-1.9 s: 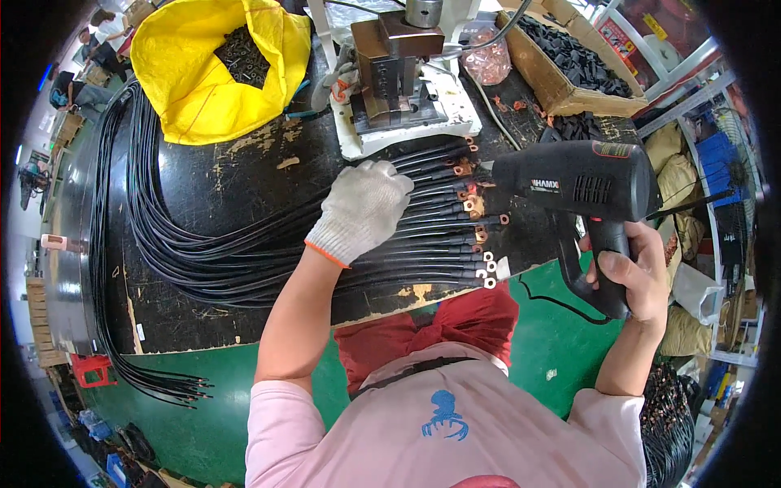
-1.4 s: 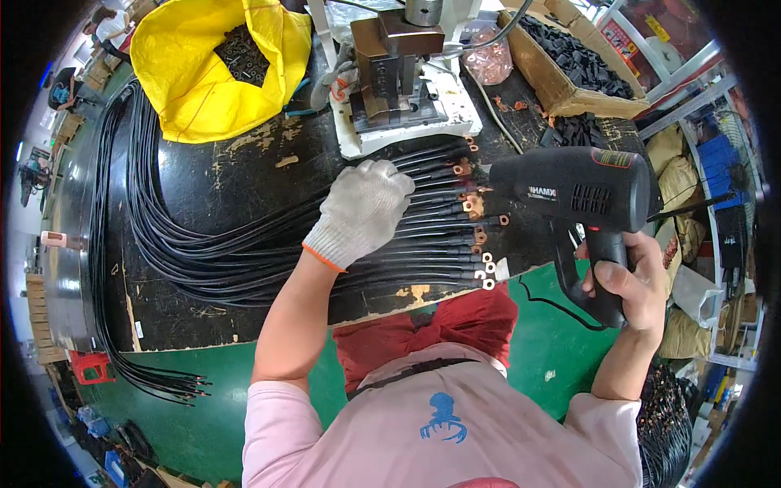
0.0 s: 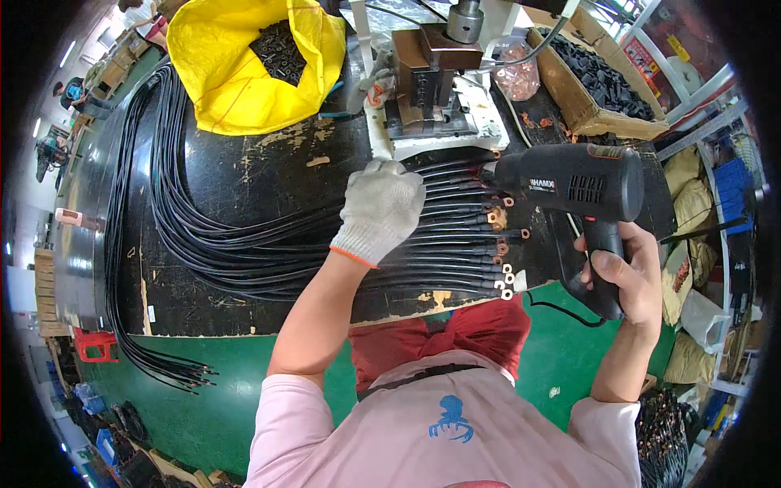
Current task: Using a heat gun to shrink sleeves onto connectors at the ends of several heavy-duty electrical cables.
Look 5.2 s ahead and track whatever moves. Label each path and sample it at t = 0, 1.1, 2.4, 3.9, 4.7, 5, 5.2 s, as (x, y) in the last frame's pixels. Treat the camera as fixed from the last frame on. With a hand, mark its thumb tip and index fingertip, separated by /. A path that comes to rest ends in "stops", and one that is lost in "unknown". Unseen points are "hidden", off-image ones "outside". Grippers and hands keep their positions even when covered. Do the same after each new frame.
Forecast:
black heat gun: (578, 190) (582, 186) (577, 167) (563, 158) (578, 170) (594, 175) (571, 180)
black cable with copper lug: (444, 163) (446, 165) (444, 171) (425, 169) (447, 168) (455, 168) (443, 176)
right hand: (598, 259)/(587, 229) (603, 251)/(593, 220) (598, 226)/(588, 199) (591, 223)/(581, 201) (605, 230)/(596, 211) (607, 238)/(600, 214) (582, 244)/(577, 221)

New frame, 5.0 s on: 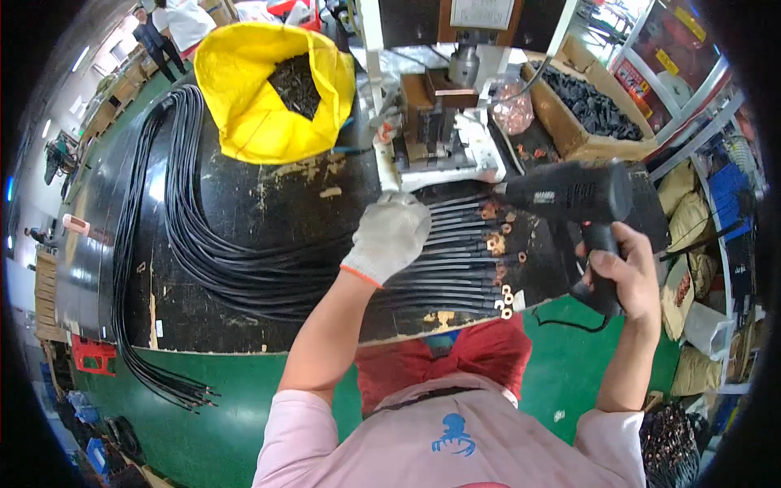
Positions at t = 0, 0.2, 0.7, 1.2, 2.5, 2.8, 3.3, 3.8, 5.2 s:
black heat gun: (576, 199) (556, 205) (592, 205) (587, 215) (568, 198) (560, 196) (562, 205) (565, 201) (553, 203)
right hand: (591, 254)/(584, 233) (569, 262)/(564, 243) (602, 262)/(598, 248) (603, 269)/(596, 246) (598, 234)/(589, 219) (589, 242)/(581, 216) (588, 249)/(580, 224) (590, 240)/(582, 222) (569, 245)/(559, 227)

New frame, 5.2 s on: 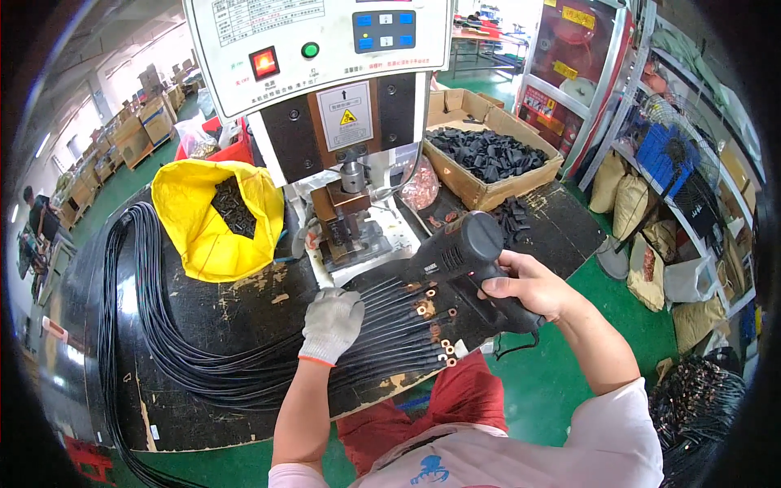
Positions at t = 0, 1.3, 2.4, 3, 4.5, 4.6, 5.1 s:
black heat gun: (460, 256) (472, 258) (595, 153) (543, 245) (544, 255) stops
right hand: (482, 285)/(474, 274) (486, 290)/(479, 277) (582, 204)/(589, 174) (533, 295)/(537, 259) (539, 309)/(537, 275) stops

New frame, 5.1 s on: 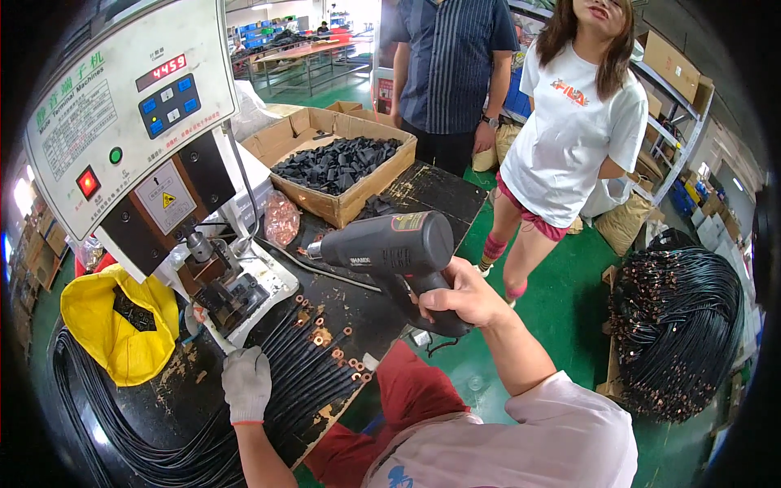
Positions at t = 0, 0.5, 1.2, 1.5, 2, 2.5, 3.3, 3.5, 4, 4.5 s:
black heat gun: (395, 251) (400, 249) (432, 171) (433, 168) (420, 180) stops
right hand: (420, 302)/(407, 272) (431, 298)/(417, 273) (442, 198)/(445, 172) (438, 193)/(437, 173) (310, 206)/(309, 200) (307, 230)/(305, 225) (316, 314)/(300, 306) (317, 312)/(306, 308) (315, 317)/(307, 310) (311, 322)/(307, 314)

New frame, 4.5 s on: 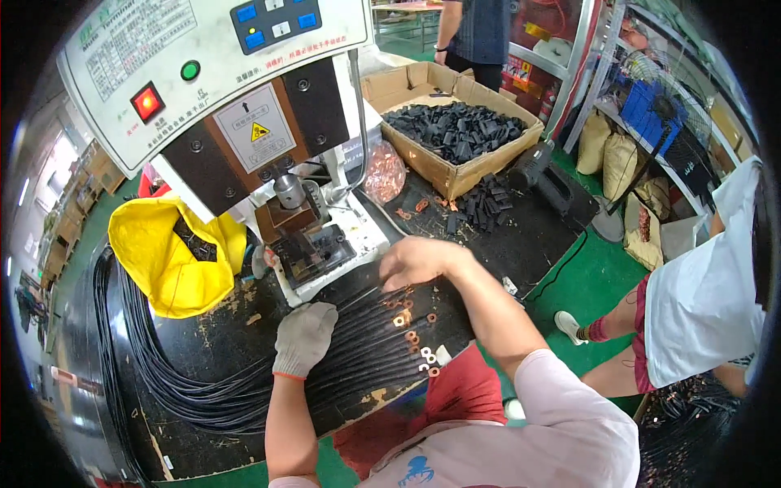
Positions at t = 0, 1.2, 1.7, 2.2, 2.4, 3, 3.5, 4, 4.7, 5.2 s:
right hand: (388, 291)/(386, 280) (419, 287)/(425, 295) stops

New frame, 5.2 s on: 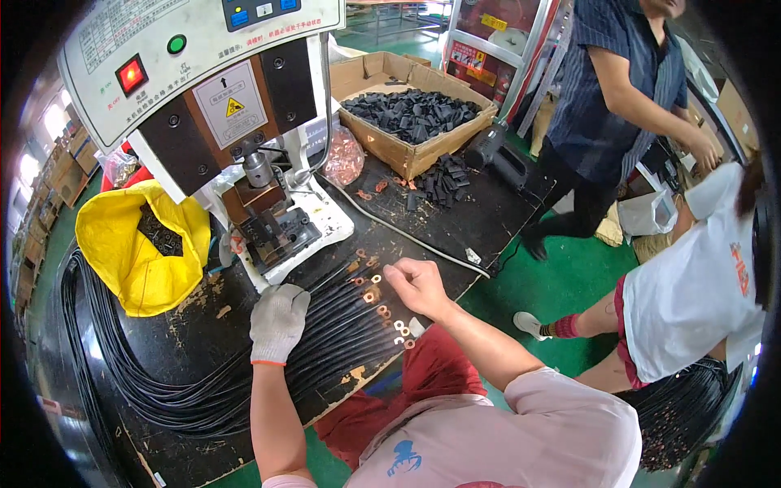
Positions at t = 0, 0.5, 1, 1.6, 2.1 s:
right hand: (386, 269)/(395, 279) (394, 267)/(402, 280) (398, 263)/(403, 277) (407, 252)/(406, 268) (399, 258)/(400, 272)

